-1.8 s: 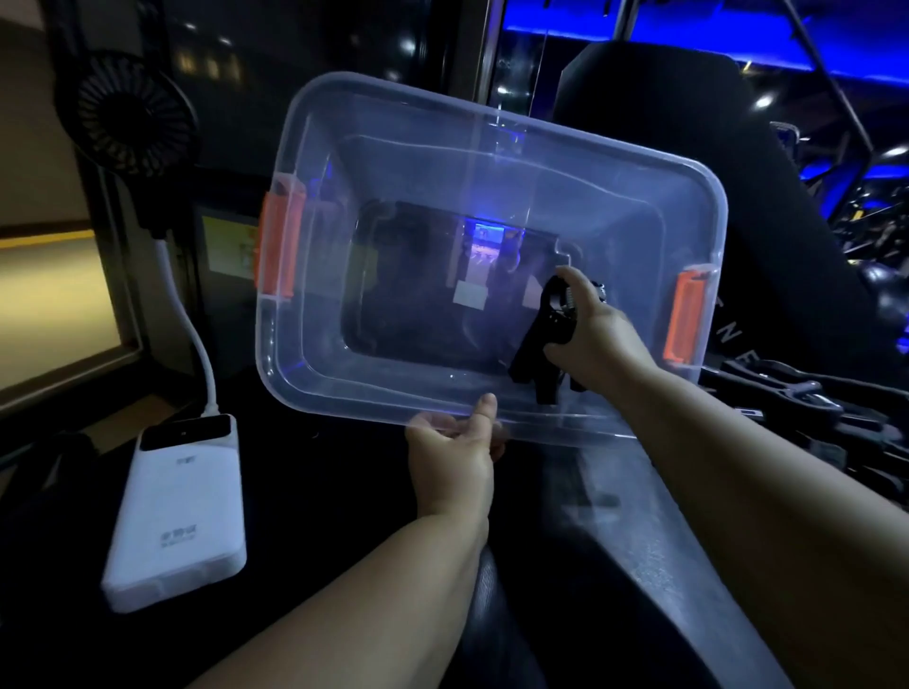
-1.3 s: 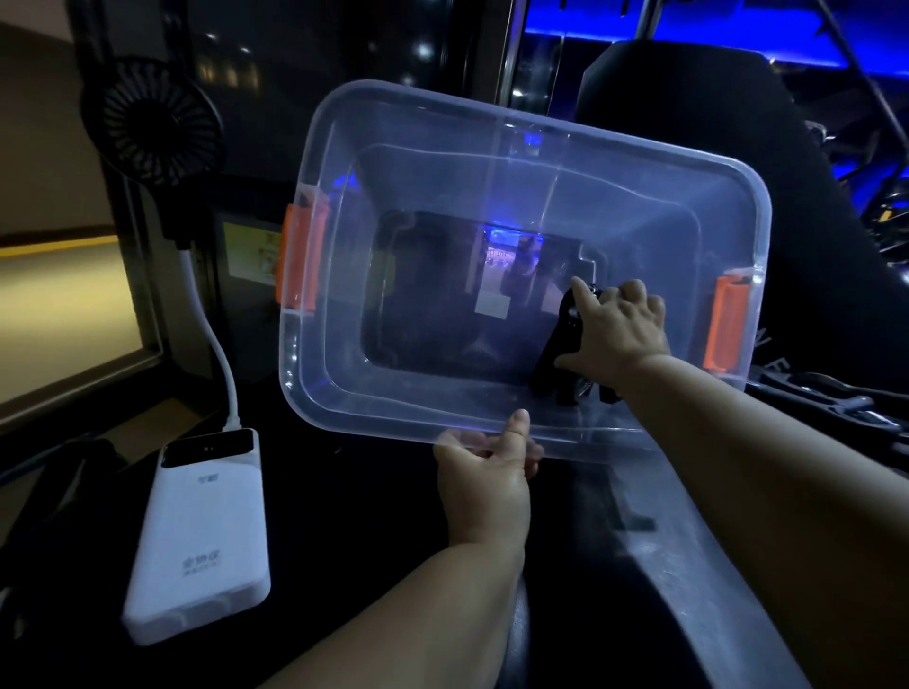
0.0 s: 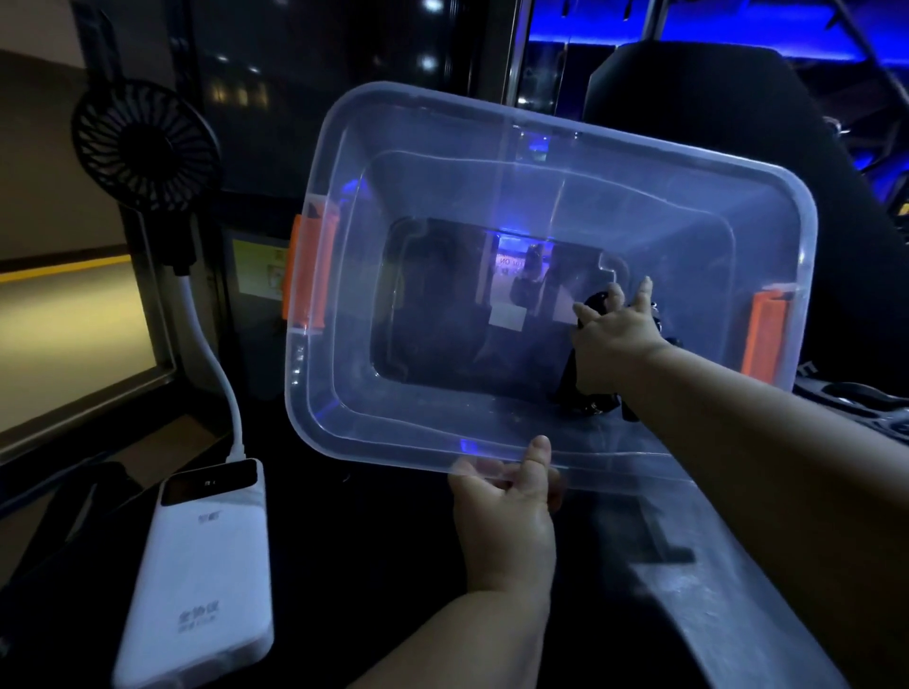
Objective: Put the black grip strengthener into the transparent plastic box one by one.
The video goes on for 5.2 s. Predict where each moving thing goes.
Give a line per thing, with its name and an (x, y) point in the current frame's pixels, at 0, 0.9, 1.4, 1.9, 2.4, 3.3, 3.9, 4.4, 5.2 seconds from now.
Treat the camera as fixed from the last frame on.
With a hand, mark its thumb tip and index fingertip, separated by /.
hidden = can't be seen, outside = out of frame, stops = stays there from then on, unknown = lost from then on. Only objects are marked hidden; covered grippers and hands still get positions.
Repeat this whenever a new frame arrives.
black grip strengthener: hidden hidden (832, 583) (832, 583) (832, 583) (780, 618) (756, 654) (746, 647) (737, 597)
left hand: (540, 435)/(508, 459) (530, 427)/(504, 448) (547, 425)/(539, 451) (560, 430)/(560, 453) (559, 430)/(555, 451) stops
right hand: (579, 368)/(572, 327) (561, 365)/(579, 312) (795, 438)/(806, 410) (811, 484)/(834, 447) (818, 503)/(846, 488) (715, 542)/(793, 560) (711, 652)/(693, 551) outside/(710, 594) (719, 636)/(715, 605)

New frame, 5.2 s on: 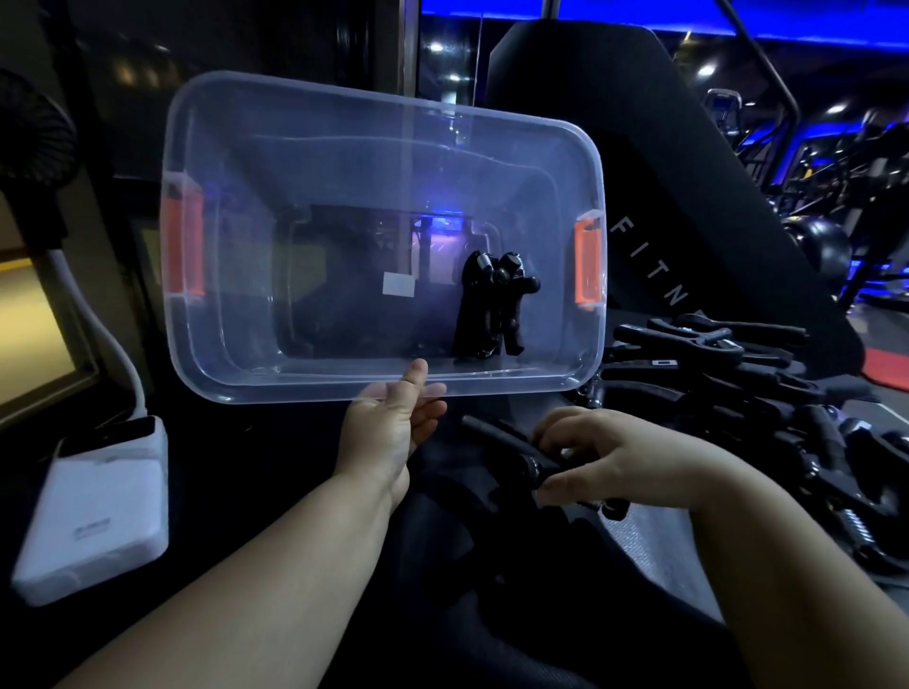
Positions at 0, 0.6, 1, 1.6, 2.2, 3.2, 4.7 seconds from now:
black grip strengthener: (547, 466) (562, 439) (569, 446) (574, 461) (533, 410) (453, 306) (453, 304)
left hand: (420, 358)/(424, 376) (420, 358)/(424, 376) (420, 358)/(424, 377) (420, 358)/(422, 377) (420, 356)/(422, 377) (417, 356)/(429, 387) (422, 355)/(435, 391)
right hand: (529, 493)/(534, 475) (561, 434)/(547, 438) (580, 425)/(529, 400) (558, 440)/(549, 419) (536, 387)/(495, 286) (466, 296)/(464, 255) (439, 354)/(438, 301)

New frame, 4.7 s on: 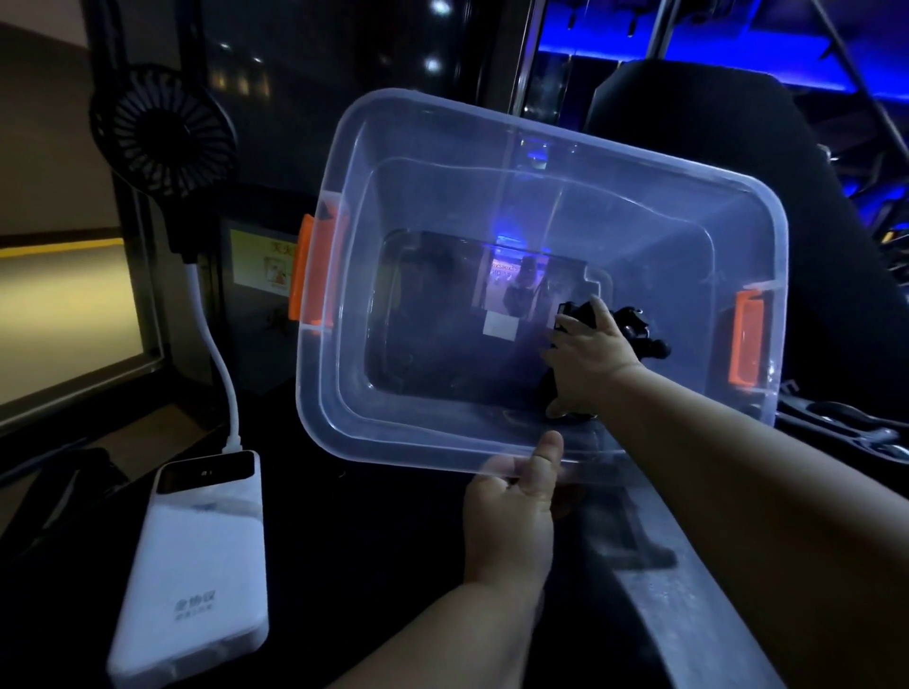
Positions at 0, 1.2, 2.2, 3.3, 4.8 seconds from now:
transparent plastic box with orange latches: (531, 287) (573, 333) stops
black grip strengthener: (565, 358) (588, 388) stops
left hand: (562, 429)/(561, 468) (619, 509)/(642, 549) (622, 519)/(634, 543) (621, 511)/(641, 549) (624, 511)/(646, 555)
right hand: (541, 410)/(541, 349) (566, 435)/(570, 359) outside outside outside

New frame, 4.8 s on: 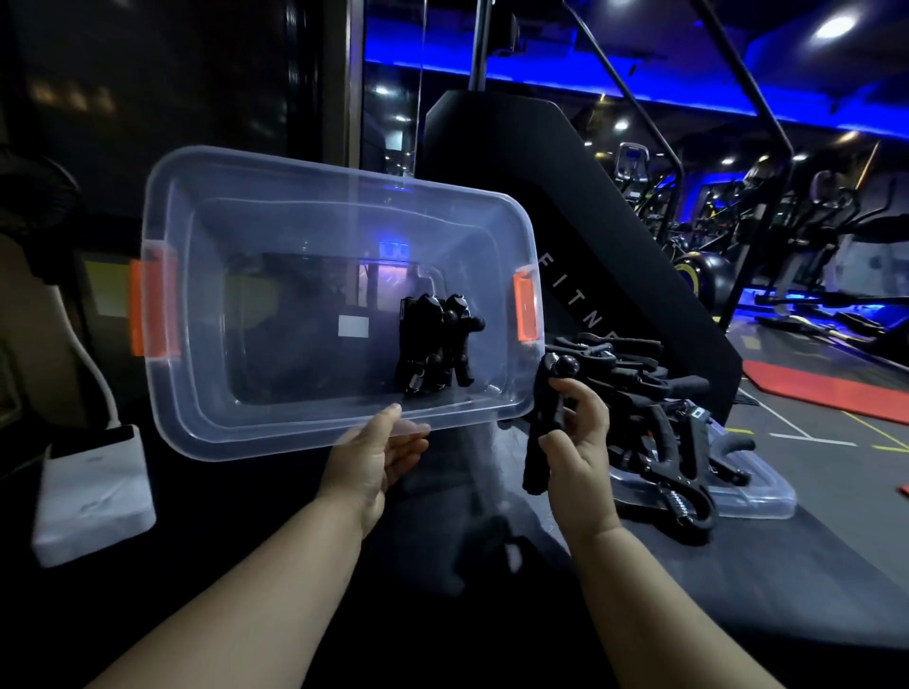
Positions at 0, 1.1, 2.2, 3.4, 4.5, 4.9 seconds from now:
black grip strengthener: (545, 422) (517, 424) (523, 446) (418, 322) (394, 345) (393, 346)
right hand: (543, 441)/(543, 381) (497, 436)/(529, 361) (525, 403)/(514, 391) (409, 338)/(414, 296) (403, 332)/(400, 312) (385, 363)/(395, 303)

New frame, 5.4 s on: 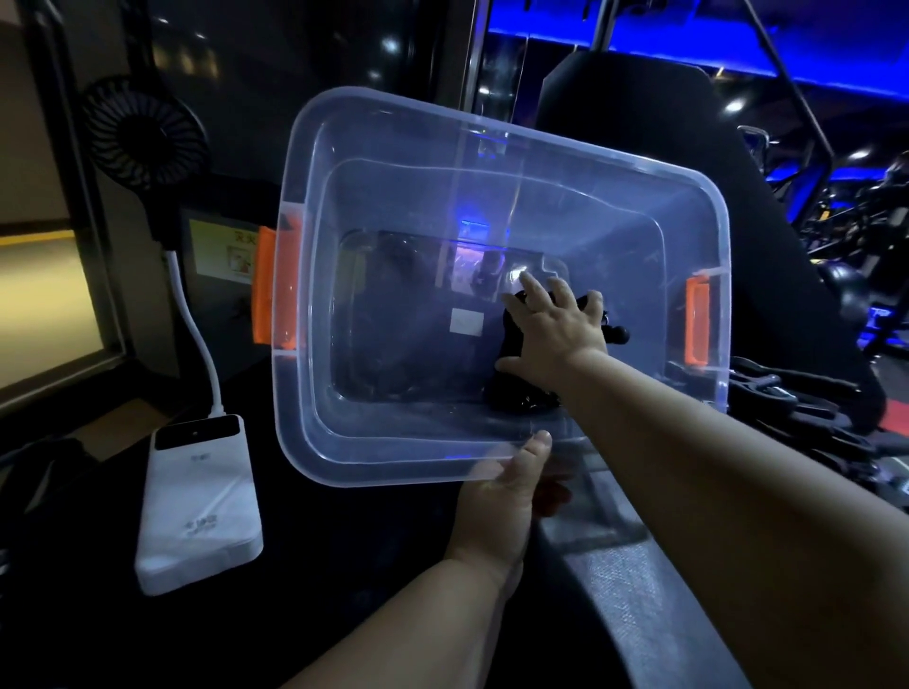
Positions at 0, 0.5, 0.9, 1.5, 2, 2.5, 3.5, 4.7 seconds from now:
transparent plastic box with orange latches: (491, 291) (492, 294) (498, 297) (504, 313) (510, 318) (513, 317) (511, 306) (505, 306)
black grip strengthener: outside outside outside outside (900, 533) (827, 540) (681, 392) (504, 358)
left hand: (545, 437)/(557, 448) (546, 429)/(562, 461) (544, 436)/(531, 458) (546, 441)/(527, 461) (510, 437)/(522, 477) (514, 443)/(518, 469) (491, 443)/(527, 482) (494, 451)/(524, 469)
right hand: (494, 359)/(505, 287) (609, 367)/(644, 323) (733, 478)/(779, 438) (835, 554)/(877, 545) (819, 557)/(851, 545) (827, 548)/(822, 501) (645, 426)/(666, 394) (495, 389)/(514, 348)

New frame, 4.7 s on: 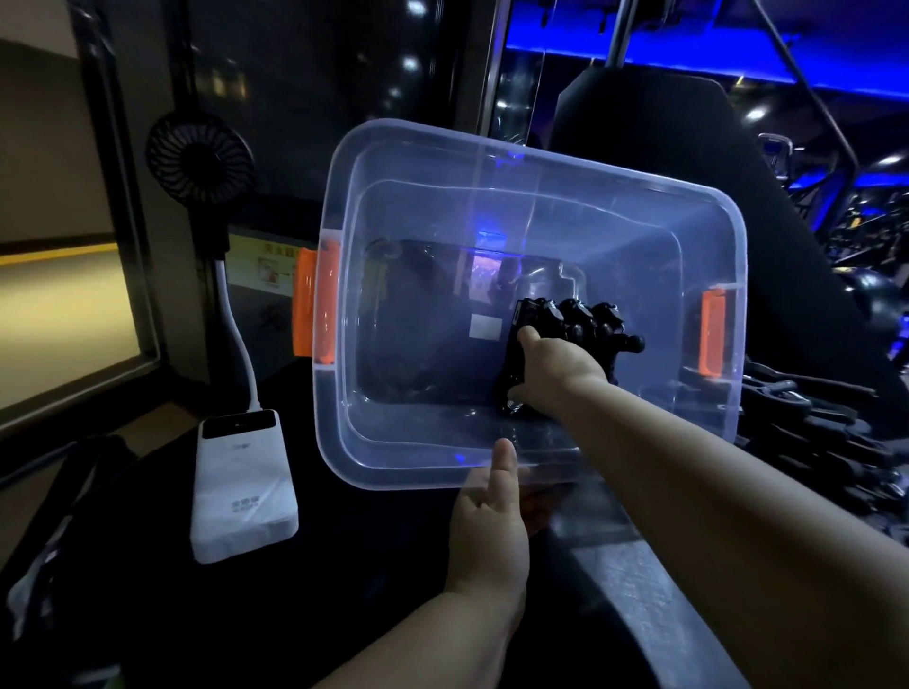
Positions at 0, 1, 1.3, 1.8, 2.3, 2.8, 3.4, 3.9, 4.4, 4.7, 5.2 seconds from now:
left hand: (509, 442)/(537, 462) (509, 445)/(539, 463) (508, 446)/(538, 467) (508, 441)/(529, 465) (506, 441)/(514, 463) stops
right hand: (511, 390)/(529, 351) (504, 392)/(497, 349) (502, 393)/(494, 344) (553, 387)/(562, 361) (717, 465)/(744, 443) (782, 480)/(815, 445) (792, 478)/(816, 457) (810, 476)/(825, 463) (813, 479)/(830, 460) (791, 455)/(822, 439) (751, 402)/(768, 389)

